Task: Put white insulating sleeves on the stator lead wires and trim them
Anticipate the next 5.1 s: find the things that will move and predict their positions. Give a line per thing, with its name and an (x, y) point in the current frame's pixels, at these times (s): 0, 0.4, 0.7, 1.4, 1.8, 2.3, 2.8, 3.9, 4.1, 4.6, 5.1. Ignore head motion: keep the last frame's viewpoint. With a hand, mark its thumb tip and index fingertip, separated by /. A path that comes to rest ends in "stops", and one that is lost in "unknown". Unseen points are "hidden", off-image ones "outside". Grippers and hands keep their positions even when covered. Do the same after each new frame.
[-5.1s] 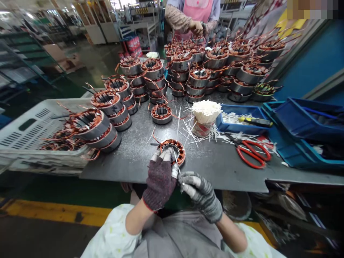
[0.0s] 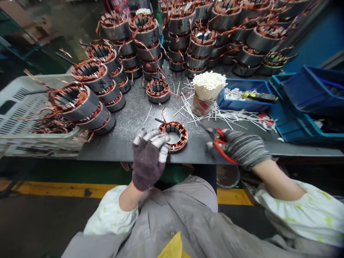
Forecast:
copper-wound stator: (173, 136) (168, 145) (127, 142) (132, 104) stops
copper-wound stator: (158, 91) (158, 91) (158, 91) (156, 90) (156, 99) (174, 137) (174, 137) (170, 129) stops
red-handled scissors: (231, 129) (240, 124) stops
white insulating sleeve: hidden hidden hidden hidden hidden hidden hidden hidden hidden (193, 130) (185, 149)
left hand: (168, 145)/(171, 136) (176, 161)/(170, 153) (141, 149)/(134, 144) (157, 100)/(155, 91) (167, 107)/(162, 102) (170, 152)/(177, 142) (149, 141)/(155, 135) (170, 143)/(177, 136) (168, 146)/(177, 139) (175, 143)/(179, 134) (173, 140)/(174, 131)

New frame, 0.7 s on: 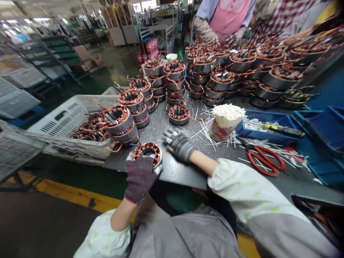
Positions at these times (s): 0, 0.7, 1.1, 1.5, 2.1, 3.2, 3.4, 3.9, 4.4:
copper-wound stator: (148, 156) (157, 123) stops
copper-wound stator: (179, 115) (179, 114) (178, 121) (194, 159) (195, 159) (191, 151) stops
white insulating sleeve: hidden hidden hidden hidden hidden hidden hidden (216, 156) (206, 174)
left hand: (160, 166)/(155, 159) (179, 122)/(178, 114) (188, 129)/(183, 125) (189, 174)/(197, 164) (172, 160)/(177, 154) (190, 164)/(197, 159) (188, 167)/(197, 162) (195, 165)/(199, 157) (193, 162)/(194, 153)
right hand: (168, 147)/(165, 138) (189, 156)/(185, 147) (199, 160)/(197, 148) (227, 153)/(218, 148) (215, 166)/(209, 158) (248, 117)/(242, 118) (240, 111)/(239, 108) (233, 185)/(228, 184) (220, 195)/(214, 196)

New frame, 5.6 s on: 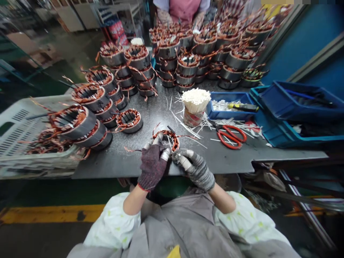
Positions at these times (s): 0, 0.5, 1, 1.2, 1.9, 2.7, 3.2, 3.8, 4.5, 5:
copper-wound stator: (166, 142) (165, 145) (166, 144) (166, 143) (164, 144) (164, 144) (173, 151) (170, 151) (167, 148) (164, 143)
white insulating sleeve: (171, 145) (176, 156) (173, 154) (173, 155) (176, 155) (174, 156) (180, 145) (186, 132) (187, 129) (183, 121)
left hand: (166, 149)/(163, 141) (164, 148)/(163, 140) (168, 149)/(166, 142) (170, 150)/(173, 145) (173, 156)/(177, 149) (172, 157)/(174, 150) (176, 167)/(180, 162) (175, 165)/(176, 163) (166, 161)/(173, 154) (169, 155)/(172, 149)
right hand: (182, 159)/(178, 159) (189, 164)/(185, 164) (180, 163)/(178, 162) (180, 153)/(180, 156) (178, 154)/(176, 155) (178, 156)/(180, 158) (186, 149)/(183, 154) (177, 151)/(174, 155) (208, 96)/(205, 99) (220, 92)/(216, 96)

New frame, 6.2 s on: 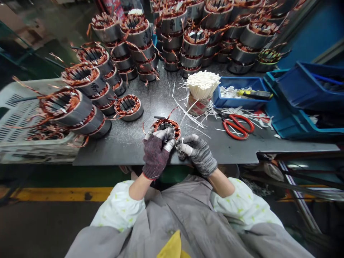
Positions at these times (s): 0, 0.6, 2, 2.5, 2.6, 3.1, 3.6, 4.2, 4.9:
copper-wound stator: (166, 133) (166, 133) (165, 133) (172, 138) (172, 140) (170, 143) (167, 136) stops
white insulating sleeve: (187, 113) (187, 111) (188, 113) (191, 141) (201, 140) (198, 136) hidden hidden hidden
white insulating sleeve: (177, 143) (177, 143) (176, 143) (183, 129) (184, 126) (190, 113) (195, 121) (192, 118) (193, 116)
left hand: (172, 140)/(171, 134) (174, 144)/(175, 139) (169, 147)/(171, 142) (164, 154)/(172, 149) (164, 151)/(172, 148) (162, 159)/(172, 150) (169, 151)/(176, 144) (167, 149)/(174, 143) (167, 148)/(174, 142)
right hand: (179, 145)/(183, 144) (179, 144)/(179, 144) (185, 144)/(181, 148) (181, 150)/(176, 141) (178, 149)/(173, 146) (177, 147)/(176, 147) (195, 123)/(192, 119) (220, 77)/(221, 81) (223, 81)/(223, 83)

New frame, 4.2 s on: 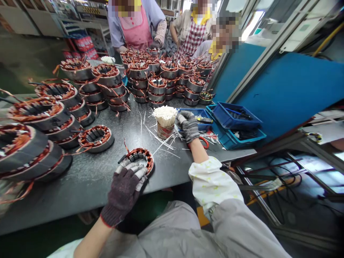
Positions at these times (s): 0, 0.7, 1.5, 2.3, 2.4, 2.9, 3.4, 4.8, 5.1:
copper-wound stator: (139, 163) (139, 162) (138, 165) (141, 163) (141, 163) (140, 163) (138, 163) (147, 170) (147, 169)
red-handled scissors: (203, 142) (203, 142) (203, 142) (203, 142) (203, 142) (203, 142) (203, 142) (194, 146) (193, 146)
white insulating sleeve: (162, 145) (163, 143) (162, 142) (164, 140) (165, 138) (166, 141) (166, 141) (180, 158) (179, 157)
white insulating sleeve: hidden hidden (181, 120) (150, 177) (145, 168) (151, 176) hidden (153, 161) (150, 167)
left hand: (141, 179)/(147, 171) (142, 177)/(148, 170) (144, 176)/(149, 169) (145, 177)/(147, 167) (144, 176)/(143, 162) (146, 177)/(150, 169) (147, 177)/(149, 170) (137, 181)/(137, 171) (147, 181)/(147, 177)
right hand: (178, 113)/(180, 115) (180, 115)/(181, 116) (186, 117)/(184, 117) (160, 192)/(153, 197) (156, 185)/(150, 189) (151, 177)/(153, 176) (152, 175)/(152, 176) (192, 148)/(199, 144) (194, 151)/(197, 147)

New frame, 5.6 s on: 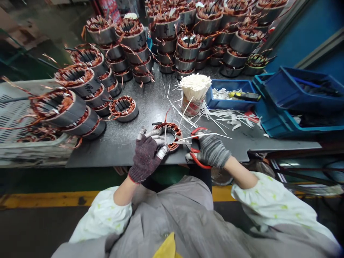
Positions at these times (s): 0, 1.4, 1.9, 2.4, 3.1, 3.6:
copper-wound stator: (167, 136) (164, 138) (163, 140) (162, 140) (147, 153) (120, 138)
red-handled scissors: (193, 146) hidden (205, 147) (198, 151) (232, 127) (232, 127)
white insulating sleeve: (166, 134) (168, 141) hidden hidden hidden hidden
left hand: (164, 147)/(165, 146) (154, 145)/(159, 140) (148, 141)/(153, 135) (148, 141)/(153, 136) (156, 167)/(151, 154) (127, 145)/(122, 147)

